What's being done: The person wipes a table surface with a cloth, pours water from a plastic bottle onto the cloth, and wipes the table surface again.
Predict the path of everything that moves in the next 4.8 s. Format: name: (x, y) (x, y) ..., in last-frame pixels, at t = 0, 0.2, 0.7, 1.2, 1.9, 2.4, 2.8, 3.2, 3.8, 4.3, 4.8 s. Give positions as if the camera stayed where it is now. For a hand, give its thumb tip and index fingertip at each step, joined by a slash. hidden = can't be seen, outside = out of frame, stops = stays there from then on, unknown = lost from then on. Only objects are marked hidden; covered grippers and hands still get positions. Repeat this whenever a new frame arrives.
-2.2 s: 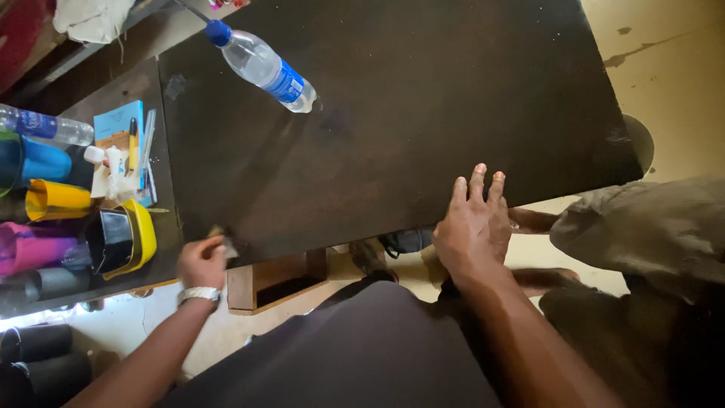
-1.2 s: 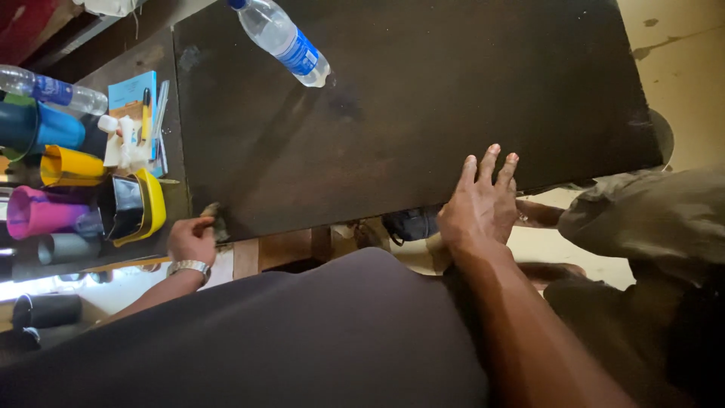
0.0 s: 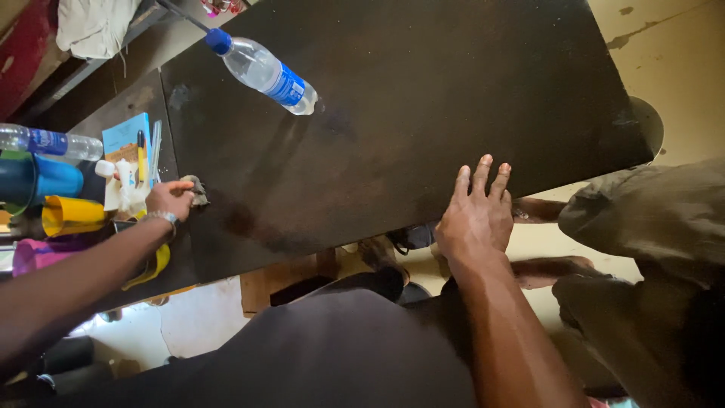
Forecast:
small grey cloth: (195, 190) (194, 192) (291, 146) (305, 143) (353, 134) (358, 117) (369, 106) (407, 143) (386, 144) (344, 206) (370, 206)
left hand: (190, 192)/(189, 185) (192, 192)/(190, 185) (286, 155)/(290, 147) (302, 154)/(306, 142) (345, 152)/(356, 141) (352, 130)/(360, 115) (355, 116)/(365, 104) (386, 161)/(399, 151) (368, 164)/(382, 153) (326, 222)/(341, 209) (348, 217)/(360, 206)

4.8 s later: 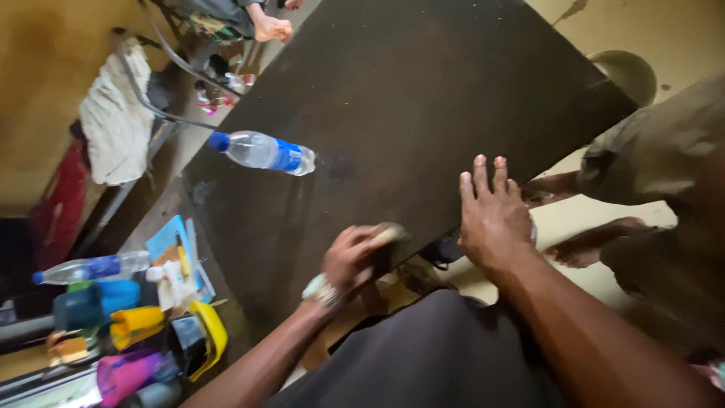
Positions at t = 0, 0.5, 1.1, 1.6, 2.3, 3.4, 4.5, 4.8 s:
small grey cloth: (389, 238) (393, 240) (330, 295) (415, 245) (318, 293) (334, 275) (345, 198) (306, 208)
left hand: (372, 254)/(379, 241) (380, 260)/(393, 245) (315, 319)/(326, 304) (398, 271)/(409, 254) (307, 315)/(314, 296) (323, 299)/(330, 278) (340, 207)/(343, 196) (303, 215)/(301, 207)

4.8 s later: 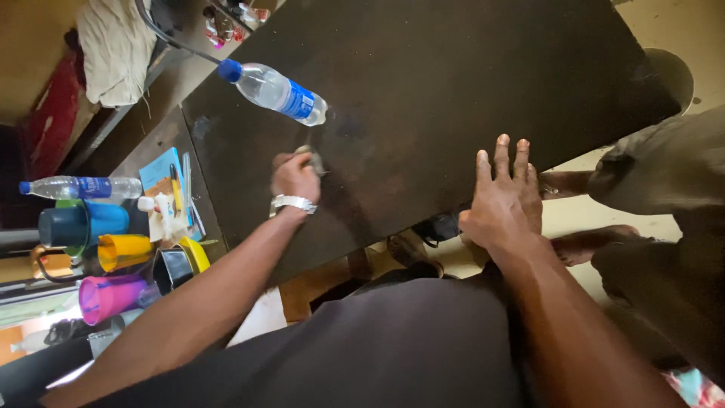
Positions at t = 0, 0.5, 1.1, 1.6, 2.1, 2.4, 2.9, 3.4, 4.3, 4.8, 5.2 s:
small grey cloth: (310, 160) (331, 144) (254, 189) (228, 207) (224, 212) (229, 216) (237, 246) (232, 236) (290, 243) (269, 267) (335, 226)
left hand: (306, 167)/(305, 159) (326, 156)/(330, 143) (250, 187)/(249, 180) (228, 210)/(228, 200) (222, 214)/(222, 204) (227, 218)/(227, 210) (233, 254)/(234, 245) (229, 242)/(230, 235) (284, 255)/(283, 245) (268, 272)/(265, 261) (323, 237)/(329, 226)

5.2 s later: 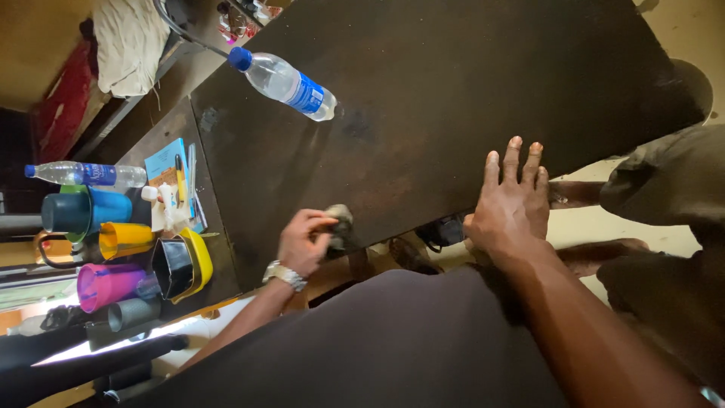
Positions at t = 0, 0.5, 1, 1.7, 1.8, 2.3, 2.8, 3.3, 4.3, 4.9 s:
small grey cloth: (338, 223) (262, 216) (260, 191) (276, 159) (276, 156) (344, 127) (397, 140) (419, 159) (366, 178) (348, 191)
left hand: (325, 234)/(331, 223) (263, 221)/(261, 212) (249, 198)/(254, 188) (274, 163)/(274, 154) (275, 162)/(276, 151) (345, 152)/(346, 132) (378, 165)/(395, 150) (389, 192)/(392, 164) (335, 212)/(327, 182) (325, 213)/(318, 177)
right hand: (475, 216)/(497, 151) (474, 214)/(498, 148) (474, 209)/(498, 149) (473, 211)/(497, 148) (473, 209)/(499, 147) (475, 210)/(498, 148) (470, 207)/(498, 147) (409, 177)/(418, 169) (375, 196)/(368, 188) (360, 208)/(351, 198)

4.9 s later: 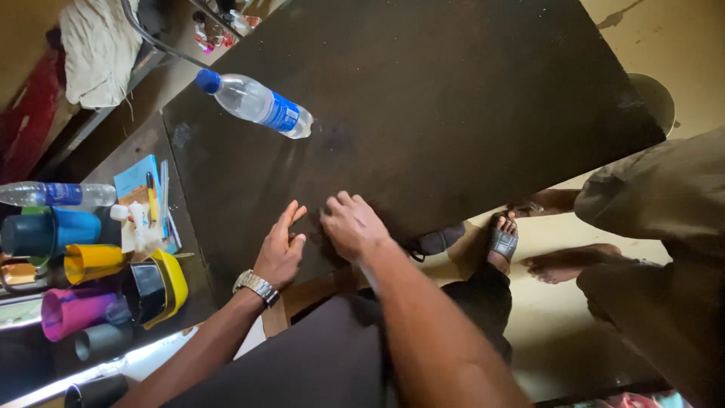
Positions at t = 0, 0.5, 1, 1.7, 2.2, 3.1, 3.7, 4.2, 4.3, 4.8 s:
small grey cloth: (325, 212) (347, 198) (456, 165) (440, 178) (502, 156) (531, 122) (485, 141) (420, 73) (379, 104) (415, 95)
left hand: (302, 236)/(293, 198) (297, 236)/(291, 203) (315, 227)/(314, 201) (333, 227)/(334, 206) (319, 222)/(320, 203) (315, 225)/(319, 210) (327, 223)/(330, 209) (312, 231)/(316, 215) (312, 233)/(317, 218) (298, 237)/(302, 224)
right hand: (338, 229)/(328, 219) (358, 223)/(351, 220) (462, 190)/(458, 165) (450, 200)/(435, 186) (499, 195)/(495, 170) (533, 152)/(523, 130) (463, 183)/(477, 165) (397, 130)/(418, 86) (378, 159)/(386, 133) (386, 137)/(410, 110)

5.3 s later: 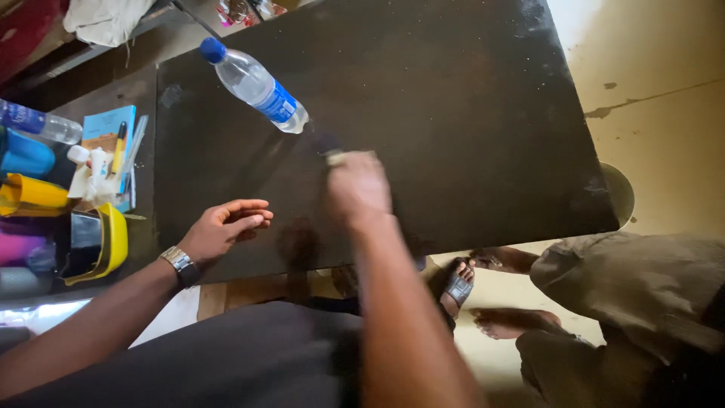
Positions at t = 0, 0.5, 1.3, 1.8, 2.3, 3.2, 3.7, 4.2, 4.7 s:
small grey cloth: (338, 159) (329, 167) (304, 183) (327, 171) (324, 147) (280, 165) (277, 153) (244, 155) (221, 163)
left hand: (257, 216)/(267, 206) (272, 212)/(282, 203) (281, 196)/(288, 193) (310, 179)/(314, 176) (314, 171)/(324, 157) (271, 166)/(276, 164) (270, 167)/(269, 161) (244, 164)/(245, 159) (215, 167)/(217, 161)
right hand: (346, 184)/(346, 180) (314, 209)/(320, 200) (275, 204)/(280, 198) (419, 233)/(432, 210) (418, 249)/(426, 226) (419, 256)/(424, 231) (416, 256)/(423, 229) stops

